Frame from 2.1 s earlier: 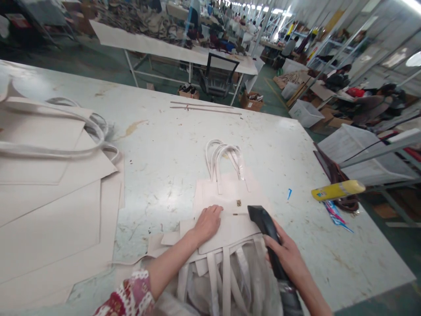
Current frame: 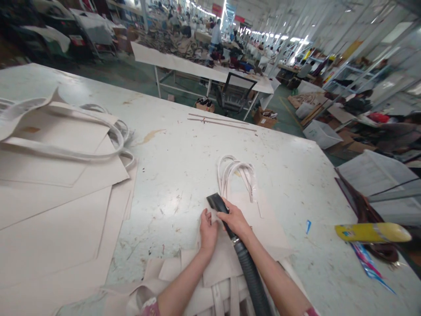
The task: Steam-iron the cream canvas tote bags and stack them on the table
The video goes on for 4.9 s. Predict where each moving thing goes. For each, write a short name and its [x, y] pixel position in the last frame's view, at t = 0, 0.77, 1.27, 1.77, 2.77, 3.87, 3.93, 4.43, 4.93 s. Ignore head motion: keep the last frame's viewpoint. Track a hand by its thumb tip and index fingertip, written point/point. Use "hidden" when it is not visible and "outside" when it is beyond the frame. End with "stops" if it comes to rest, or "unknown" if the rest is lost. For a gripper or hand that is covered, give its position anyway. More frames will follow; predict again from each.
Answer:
black handheld tool with hose: [222, 212] outside [335, 313] [282, 288] [282, 226] [215, 203] [218, 208] [236, 226] [274, 236]
cream tote bag panel: [247, 224] [250, 269] [246, 273] [242, 274] stops
left hand: [216, 220]/[210, 208] outside [231, 293]/[245, 270] [238, 272]/[243, 268] [254, 256]/[243, 229] [238, 250]/[233, 236] [237, 251]/[232, 234] [219, 211]/[220, 200] [233, 201]/[233, 201]
right hand: [221, 214]/[221, 200] outside outside/[345, 309] [289, 311]/[289, 276] [281, 223]/[280, 219] [213, 207]/[212, 195] [218, 215]/[217, 202] [234, 230]/[238, 215] [270, 236]/[273, 226]

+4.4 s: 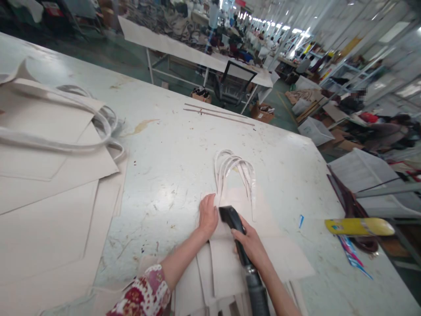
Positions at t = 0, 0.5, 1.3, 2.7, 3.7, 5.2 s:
black handheld tool with hose: [235, 224] [272, 233] [337, 264] [249, 237] [226, 222] [341, 270]
cream tote bag panel: [237, 219] [240, 218] hidden [236, 264] [236, 264] hidden
cream tote bag panel: hidden hidden [243, 218] [243, 218] [243, 218] [276, 277]
left hand: [216, 208]/[217, 197] [231, 198]/[231, 198] unknown
right hand: [233, 229]/[236, 213] [268, 234]/[271, 223] [336, 270]/[338, 257] [247, 243]/[246, 223] [227, 227]/[226, 210] [350, 291]/[341, 264]

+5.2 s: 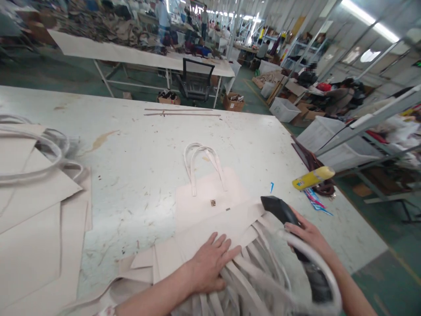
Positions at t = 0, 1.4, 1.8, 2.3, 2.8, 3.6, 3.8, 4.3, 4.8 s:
black handheld tool with hose: [283, 212] [197, 196] [226, 190] [227, 188] [270, 193] [211, 247] [200, 223] [188, 190] [199, 195]
cream tote bag panel: [220, 230] [190, 216] [190, 216] [190, 216] hidden hidden hidden hidden hidden
cream tote bag panel: [209, 195] [209, 195] [209, 195] [207, 194] [220, 221] stops
left hand: [227, 286]/[237, 252] [201, 219]/[202, 220] [197, 210]/[193, 191] [193, 189]/[188, 184] [219, 263]/[227, 244] [191, 263]/[196, 239] [182, 242]/[187, 229] [191, 217]/[196, 210] [186, 204]/[187, 193]
right hand: [285, 224]/[285, 209] [193, 198]/[194, 187] [220, 189]/[226, 182] [224, 190]/[232, 184] [267, 202]/[275, 191] [219, 269]/[210, 237] [201, 232]/[199, 213] [183, 194]/[187, 184] [195, 197]/[197, 186]

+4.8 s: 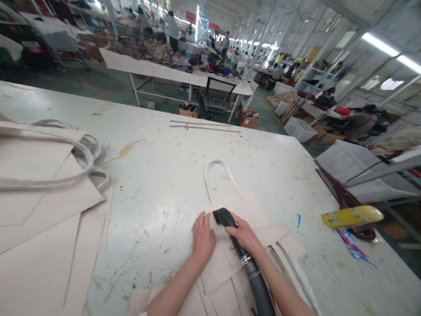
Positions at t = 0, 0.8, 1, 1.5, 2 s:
black handheld tool with hose: [228, 224] [269, 203] [316, 222] [303, 266] [264, 301]
cream tote bag panel: [237, 215] [249, 219] [274, 244] [259, 265] [264, 275]
left hand: [209, 230]/[211, 216] [235, 224]/[239, 225] [257, 283]/[262, 281] [231, 310]/[249, 290] outside/[231, 302]
right hand: [226, 227]/[225, 211] [267, 201]/[271, 196] [312, 223]/[316, 214] [310, 282]/[306, 255] outside/[260, 282]

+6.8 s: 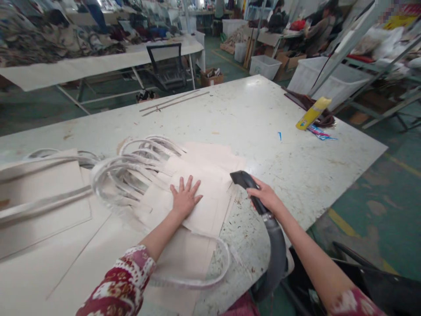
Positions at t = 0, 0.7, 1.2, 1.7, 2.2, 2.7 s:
black handheld tool with hose: [247, 184] [228, 228] [196, 268] outside [218, 272] [231, 226]
cream tote bag panel: [187, 215] [174, 208] [151, 228] [151, 228] [151, 228] [144, 205]
left hand: [202, 196]/[200, 182] [181, 210]/[186, 195] [178, 211]/[178, 191] [163, 238]/[173, 217] [208, 229]/[210, 204] [160, 194]/[169, 181]
right hand: [246, 192]/[247, 177] [230, 238]/[230, 215] [201, 285]/[197, 251] outside/[142, 309] [220, 302]/[221, 259] [233, 240]/[234, 214]

